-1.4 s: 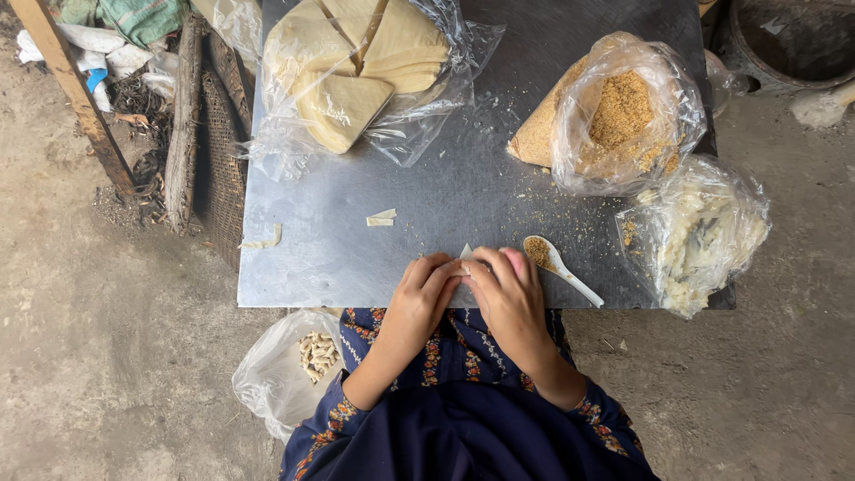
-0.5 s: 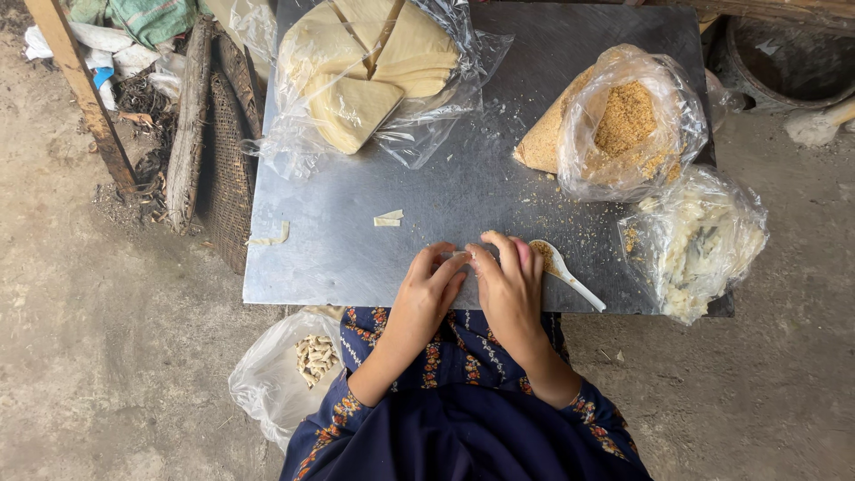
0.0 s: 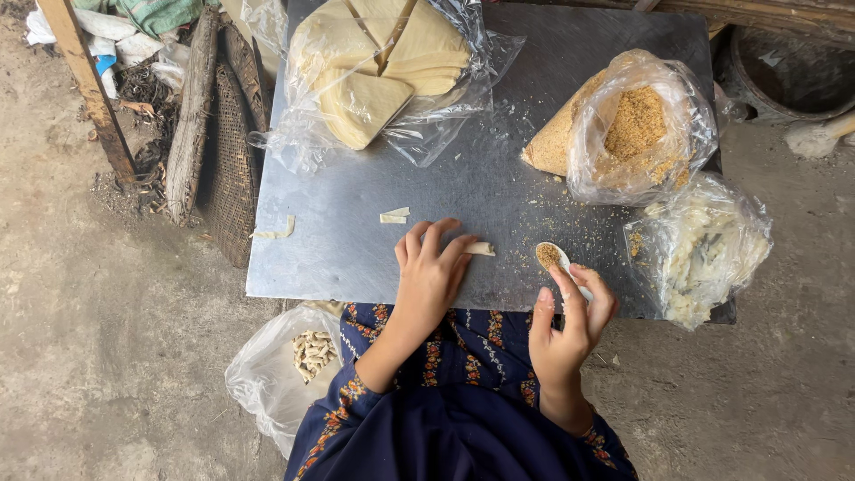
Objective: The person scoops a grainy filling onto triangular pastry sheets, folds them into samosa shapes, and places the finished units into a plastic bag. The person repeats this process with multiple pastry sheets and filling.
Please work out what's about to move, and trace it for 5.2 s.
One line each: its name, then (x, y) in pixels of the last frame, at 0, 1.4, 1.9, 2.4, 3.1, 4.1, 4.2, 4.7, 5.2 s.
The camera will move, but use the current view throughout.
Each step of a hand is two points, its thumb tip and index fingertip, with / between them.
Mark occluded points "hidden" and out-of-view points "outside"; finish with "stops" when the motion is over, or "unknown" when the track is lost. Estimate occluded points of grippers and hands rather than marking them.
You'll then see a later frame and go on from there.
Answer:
left hand: (471, 256)/(476, 234) (402, 243)/(401, 217) (290, 232)/(280, 231) (241, 320)/(232, 316) (253, 293)/(208, 273) (286, 133)/(276, 133) (273, 147)/(267, 146) (310, 150)/(323, 166) (360, 107)/(338, 74)
right hand: (545, 288)/(553, 269) (519, 310)/(517, 300) (534, 313)/(532, 304) (535, 315)/(534, 307) (561, 308)/(558, 300) (611, 287)/(628, 277) (619, 291)/(633, 277) (556, 299)/(555, 293) (534, 288)/(535, 277)

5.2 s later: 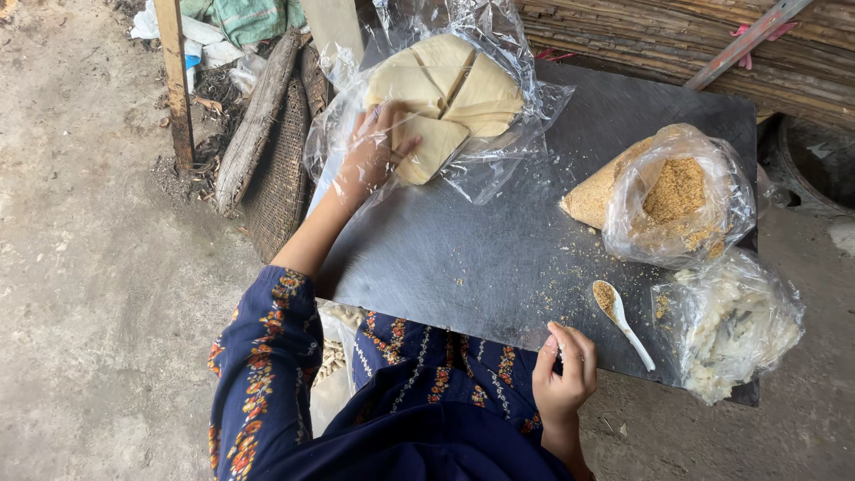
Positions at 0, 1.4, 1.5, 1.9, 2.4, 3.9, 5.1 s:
wedge-shaped stack of pastry sheets: (426, 146) (385, 268) (428, 261) (431, 248) stops
clear plastic bag of pastry sheets: (438, 102) (441, 99) (441, 99) (441, 99) (442, 89) (421, 95) (417, 102)
left hand: (416, 141)/(402, 110) (363, 267)/(357, 232) (415, 259)/(417, 219) (381, 171)/(399, 118) (373, 88)/(378, 74) (361, 93)/(364, 89) (434, 249)/(422, 215)
right hand: (554, 335)/(556, 324) (547, 329)/(548, 318) (548, 330)/(549, 319) (547, 332)/(548, 320) (548, 333)/(548, 321) (549, 332)/(546, 322) (572, 355)/(574, 348)

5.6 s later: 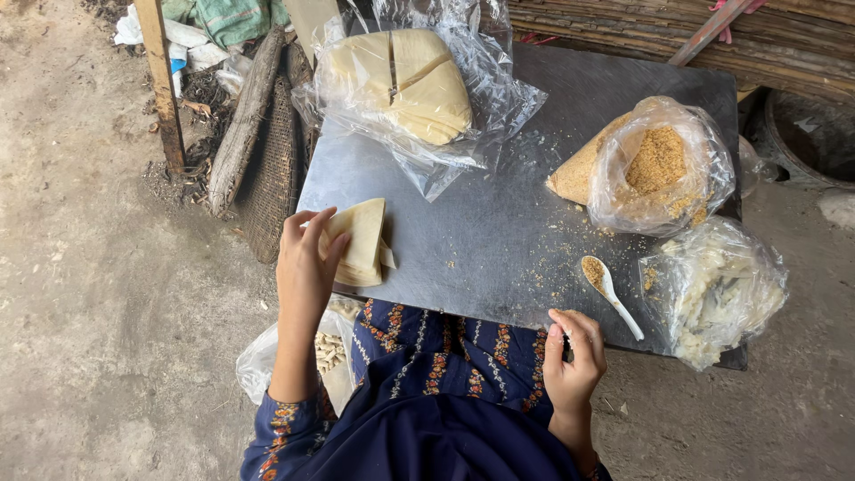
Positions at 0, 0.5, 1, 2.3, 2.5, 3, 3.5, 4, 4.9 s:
thin triangular pastry sheet: hidden hidden hidden (495, 216) (524, 149) (510, 197) stops
thin triangular pastry sheet: hidden hidden (445, 262) (418, 288) (441, 294) (457, 288) (469, 265) (476, 265) (444, 251)
left hand: (345, 236)/(331, 212) (344, 230)/(333, 222) (435, 265)/(438, 269) (384, 266)/(395, 265) (414, 274)/(428, 267) (438, 274)/(442, 268) (456, 286)/(458, 275) (464, 292)/(463, 279) (420, 268)/(408, 234)
right hand: (555, 323)/(555, 312) (545, 319)/(544, 309) (460, 279)/(462, 268) (508, 205)/(509, 210) (522, 179)/(531, 176) (476, 264)/(487, 242) (470, 289)/(472, 279) (467, 293)/(473, 282) (542, 198)/(542, 195)

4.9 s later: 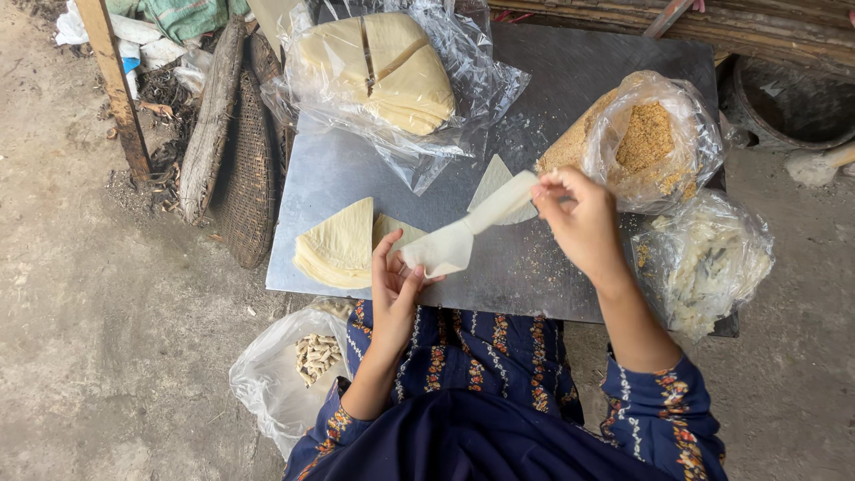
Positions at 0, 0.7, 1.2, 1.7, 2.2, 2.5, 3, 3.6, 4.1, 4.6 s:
thin triangular pastry sheet: (504, 200) (520, 199) (494, 205) (503, 231) (492, 235) (494, 211) (501, 215) (507, 199) stops
thin triangular pastry sheet: (440, 250) (453, 268) (456, 267) (468, 269) (456, 276) (456, 276) (456, 276) (456, 276) (453, 264) (472, 262)
left hand: (419, 271)/(403, 237) (434, 274)/(448, 263) (442, 285)/(448, 271) (475, 295)/(483, 274) (485, 174)/(482, 166) (499, 147)/(497, 137) (489, 195)/(487, 182) (486, 210)/(489, 194) (445, 261)/(447, 253) (465, 244)/(468, 240)
right hand: (537, 191)/(536, 188) (524, 185)/(532, 182) (498, 238)/(504, 230) (501, 281)/(507, 248) (556, 314)/(557, 303) (598, 337)/(598, 330) (565, 343)/(553, 341) (626, 359)/(623, 350) (441, 277)/(455, 256) (487, 265)/(491, 255)

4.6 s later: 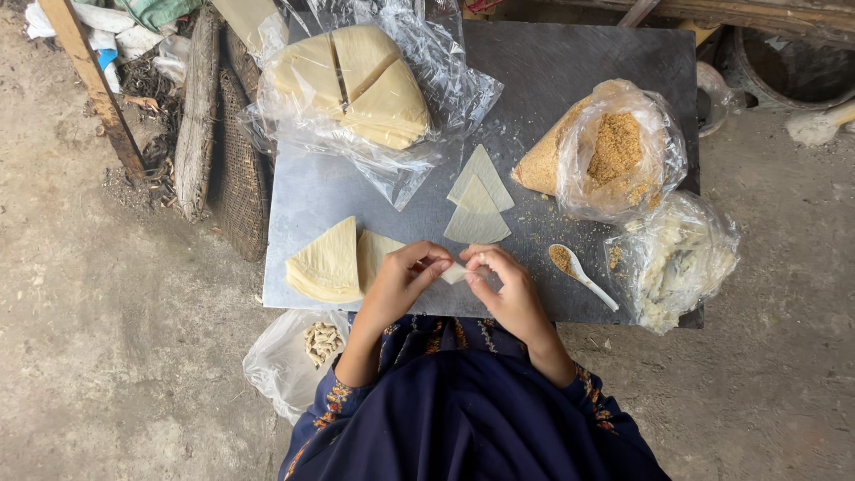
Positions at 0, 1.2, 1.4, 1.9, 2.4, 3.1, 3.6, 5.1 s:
thin triangular pastry sheet: (454, 273) (479, 231) (479, 235) (464, 269) (477, 250) (478, 238) stops
thin triangular pastry sheet: (377, 254) (377, 254) (377, 254) (377, 254) (377, 254) (402, 255) (462, 279) (431, 278)
left hand: (445, 261)/(447, 255) (453, 251)/(451, 243) (451, 250)/(449, 243) (439, 253)/(436, 235) (467, 227)/(470, 200) (410, 261)/(408, 244) (459, 289)/(455, 274) (410, 274)/(411, 277)
right hand: (469, 276)/(471, 268) (499, 252)/(500, 246) (496, 259)/(500, 252) (483, 262)/(495, 256) (493, 258)/(508, 256) (485, 273)/(487, 258) (467, 282)/(472, 270) (519, 244)/(513, 247)

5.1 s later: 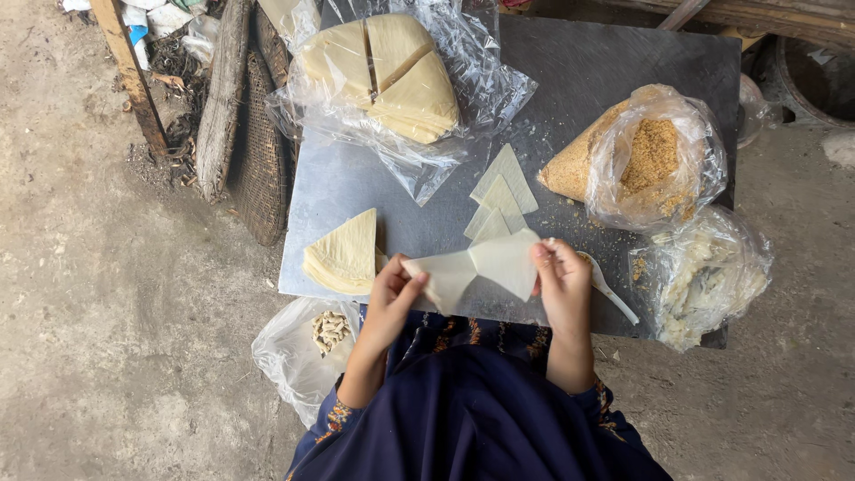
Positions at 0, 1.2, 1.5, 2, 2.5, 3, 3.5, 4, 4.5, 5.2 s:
thin triangular pastry sheet: (509, 262) (493, 272) (496, 265) stops
thin triangular pastry sheet: (444, 278) (445, 284) (488, 288) (492, 289) (499, 295) stops
left hand: (423, 272)/(423, 275) (437, 296)/(444, 281) (477, 289)/(483, 275) (469, 311)/(471, 299) (470, 317)/(473, 307) (484, 314)/(484, 299) (463, 289)/(465, 273) (469, 286)/(470, 271) (484, 317)/(483, 303) (494, 301)/(475, 241)
right hand: (536, 249)/(529, 252) (486, 323)/(483, 292) (485, 288)/(500, 271) (504, 315)/(501, 303) (559, 322)/(565, 298) (690, 327)/(688, 288) (681, 360)/(677, 319) (674, 360)/(667, 333) (557, 302)/(523, 275) (530, 287)/(486, 265)

